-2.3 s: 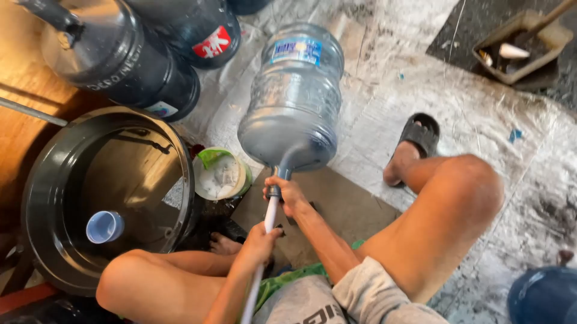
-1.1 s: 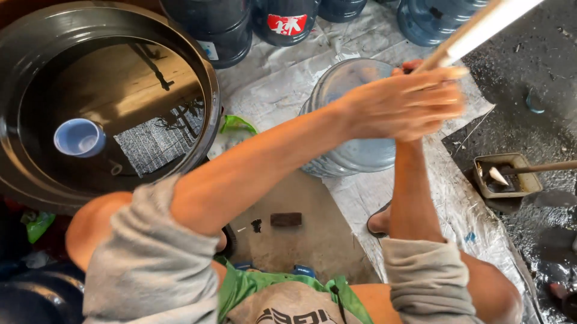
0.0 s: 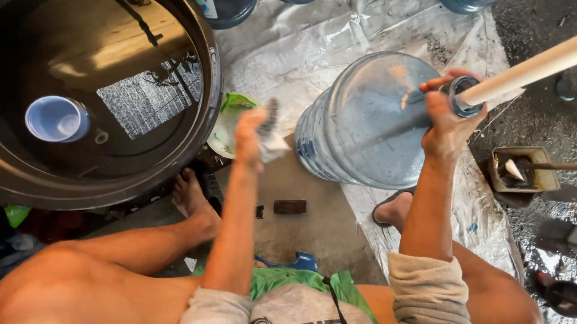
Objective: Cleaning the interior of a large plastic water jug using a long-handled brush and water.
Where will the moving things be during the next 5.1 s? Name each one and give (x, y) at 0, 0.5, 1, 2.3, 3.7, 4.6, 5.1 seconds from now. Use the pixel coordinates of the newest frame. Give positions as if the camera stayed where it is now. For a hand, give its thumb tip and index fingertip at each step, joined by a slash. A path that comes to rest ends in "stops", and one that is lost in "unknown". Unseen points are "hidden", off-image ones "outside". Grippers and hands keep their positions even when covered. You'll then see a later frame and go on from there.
large clear blue water jug: (374, 121) (381, 115) (372, 117) (374, 119) (378, 117) (379, 104) (386, 105)
long white-handled brush: (491, 88) (487, 88) (484, 90) (487, 87) (495, 92) (493, 70) (500, 60)
grey-white scrubbing cloth: (270, 133) (335, 86) (337, 145) (323, 139) (352, 137) (322, 138) (330, 148)
left hand: (264, 116)/(264, 111) (343, 101)/(332, 99) (342, 145)/(337, 139) (333, 129)/(332, 128) (359, 137)/(347, 117) (340, 132)/(335, 127) (347, 142)/(344, 141)
right hand: (431, 89)/(452, 75) (436, 96)/(450, 85) (433, 96)/(448, 84) (437, 94)/(457, 82) (446, 95)/(458, 86) (432, 83)/(445, 67) (426, 83)/(442, 70)

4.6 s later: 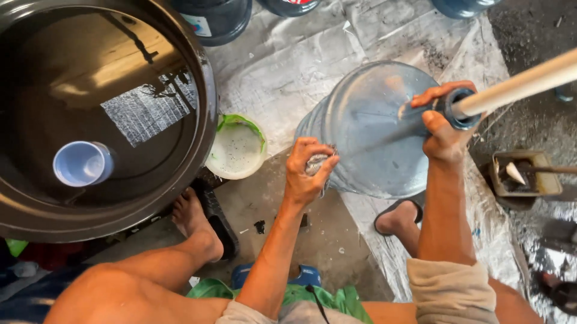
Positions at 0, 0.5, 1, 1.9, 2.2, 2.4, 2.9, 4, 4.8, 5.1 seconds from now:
large clear blue water jug: (374, 131) (381, 131) (391, 129) (398, 137) (392, 137) (385, 133) (377, 134) (384, 130) (387, 125) (377, 119)
long white-handled brush: (487, 99) (494, 88) (488, 89) (501, 97) (486, 92) (478, 89) (493, 97) (491, 110) (496, 106) (482, 103)
grey-white scrubbing cloth: (317, 166) (326, 176) (316, 130) (336, 115) (326, 85) (326, 148) (345, 166) (334, 118) (347, 110) (330, 126)
left hand: (336, 159)/(330, 154) (343, 169)/(340, 168) (294, 99)/(304, 98) (345, 114)/(337, 96) (338, 84)/(339, 76) (334, 146)/(322, 124) (350, 160)/(336, 141) (336, 110)/(334, 93) (353, 107)/(349, 86) (337, 125)/(335, 101)
right hand: (426, 111)/(438, 94) (420, 110)/(436, 96) (428, 103)/(438, 93) (442, 95)/(453, 98) (418, 115)/(429, 102) (419, 100)/(428, 93) (422, 104)/(435, 98) (438, 110)/(454, 97) (441, 109)/(456, 95) (423, 103)/(435, 88)

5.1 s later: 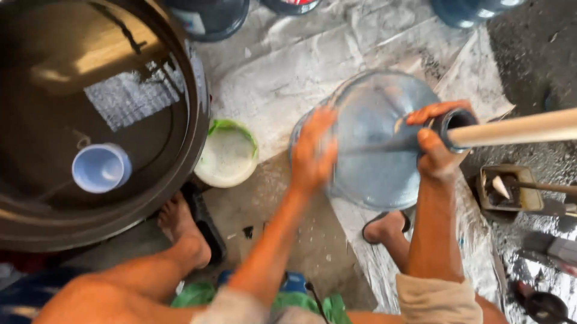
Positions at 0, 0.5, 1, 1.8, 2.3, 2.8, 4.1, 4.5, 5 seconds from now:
large clear blue water jug: (374, 140) (380, 131) (372, 140) (384, 146) (380, 148) (361, 143) (355, 155) (359, 154) (360, 155)
long white-handled brush: (482, 135) (489, 116) (489, 124) (499, 122) (498, 123) (498, 126) (472, 129) stops
grey-white scrubbing cloth: (325, 142) (353, 138) (360, 78) (386, 62) (348, 115) (306, 163) (315, 196) (300, 164) (294, 164)
left hand: (333, 141)/(332, 117) (363, 137)/(362, 119) (365, 87)/(376, 68) (397, 67)/(389, 79) (354, 117)/(358, 95) (291, 136)/(309, 134) (323, 191)/(322, 187) (313, 161)/(312, 149) (309, 154)/(296, 167)
right hand: (422, 129)/(436, 113) (429, 128)/(442, 111) (431, 128)/(445, 111) (435, 127)/(447, 111) (437, 130)/(449, 115) (433, 109)/(453, 115) (411, 138)/(429, 125) stops

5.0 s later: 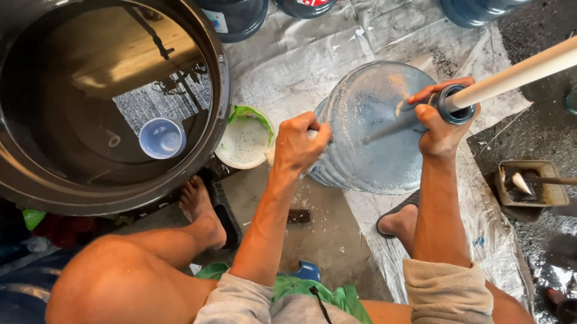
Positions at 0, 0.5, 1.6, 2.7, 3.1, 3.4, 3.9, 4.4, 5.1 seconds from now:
large clear blue water jug: (374, 128) (377, 124) (373, 132) (394, 141) (445, 151) (453, 159) (459, 152) (462, 147) (400, 143)
long white-handled brush: (480, 92) (476, 90) (472, 92) (479, 99) (473, 80) (470, 61) (473, 64) (482, 59) (398, 16)
grey-white scrubbing cloth: (312, 137) (285, 146) (292, 113) (338, 194) (423, 175) (405, 168) (443, 186) (457, 172) (436, 151)
left hand: (326, 127)/(314, 139) (329, 97)/(322, 113) (322, 76)/(318, 84) (381, 187)/(371, 202) (402, 156)/(414, 155) (466, 127)/(461, 112) (477, 128)/(461, 117) (485, 127)/(465, 119) (425, 85)/(405, 70)
right hand: (421, 106)/(436, 90) (420, 102)/(435, 89) (419, 102)/(437, 93) (425, 119)/(460, 104) (386, 198)/(408, 175) (378, 173)/(397, 164) (430, 191)/(437, 185) (461, 165)/(464, 151) (436, 152)/(445, 140)

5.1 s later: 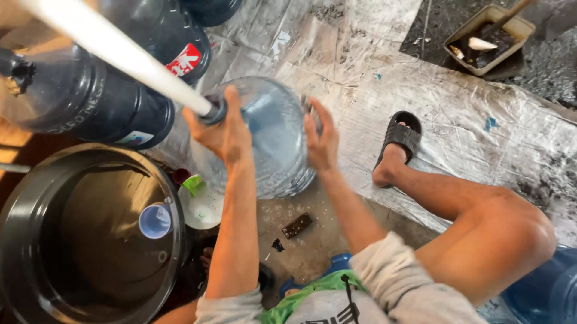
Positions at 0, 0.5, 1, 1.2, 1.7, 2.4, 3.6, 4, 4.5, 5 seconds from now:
large clear blue water jug: (261, 140) (271, 138) (256, 128) (259, 130) (259, 125) (260, 130) (263, 129) (263, 126) (255, 125) (263, 126)
long white-handled brush: (162, 79) (181, 86) (169, 85) (175, 93) (183, 76) (176, 74) (189, 74) (177, 73) (170, 75) (194, 92)
grey-white scrubbing cloth: (309, 115) (316, 110) (299, 141) (301, 142) (303, 114) (286, 183) (313, 137) (309, 168) (286, 175) (308, 161)
left hand: (233, 93)/(210, 97) (259, 120)/(247, 107) (233, 98)/(220, 103) (237, 98)/(229, 101) (237, 96)/(225, 100) (240, 99)/(220, 96) (252, 99)/(244, 99) (251, 97)/(240, 103) (243, 97)/(228, 105) (240, 104)/(203, 87)
right hand: (307, 117)/(311, 101) (322, 101)/(316, 89) (300, 124)/(304, 112) (306, 123)/(305, 115) (303, 89)/(295, 87) (287, 176)/(282, 170) (309, 125)/(311, 121) (312, 161)/(311, 156) (282, 165)/(283, 163) (313, 142)/(317, 140)

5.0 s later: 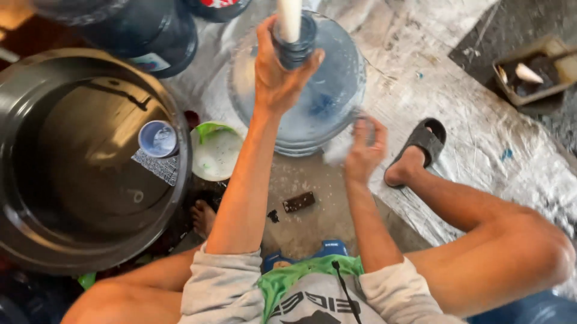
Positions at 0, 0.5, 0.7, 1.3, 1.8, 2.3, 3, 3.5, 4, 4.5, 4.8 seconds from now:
large clear blue water jug: (307, 90) (306, 80) (306, 80) (306, 80) (343, 96) (363, 126) (367, 126) (375, 134) (372, 144) (371, 133) (369, 128)
long white-handled brush: (289, 18) (284, 26) (284, 26) (284, 26) (429, 24) (510, 86) (513, 94) (523, 116) (522, 124) (511, 117) (508, 131)
grey-white scrubbing cloth: (350, 140) (289, 185) (288, 177) (259, 186) (259, 167) (284, 164) (275, 168) (272, 170) (312, 149) (306, 126) (227, 122)
left hand: (320, 53)/(280, 20) (159, 141)/(155, 139) (236, 157)/(246, 155) (230, 178)/(248, 162) (238, 167)/(237, 152) (268, 155)/(270, 141) (248, 160)/(263, 148) (257, 161)/(268, 150) (317, 151)/(308, 133) (309, 128)/(306, 113) (229, 118)/(224, 111)
right hand: (364, 121)/(366, 121) (295, 168)/(288, 172) (297, 158)/(276, 162) (290, 144)/(311, 130) (404, 20)/(422, 9) (477, 80)/(479, 83) (480, 84)/(484, 80) (490, 104)/(487, 101) (489, 112)/(486, 104) (479, 106)/(474, 105) (484, 111)/(477, 113)

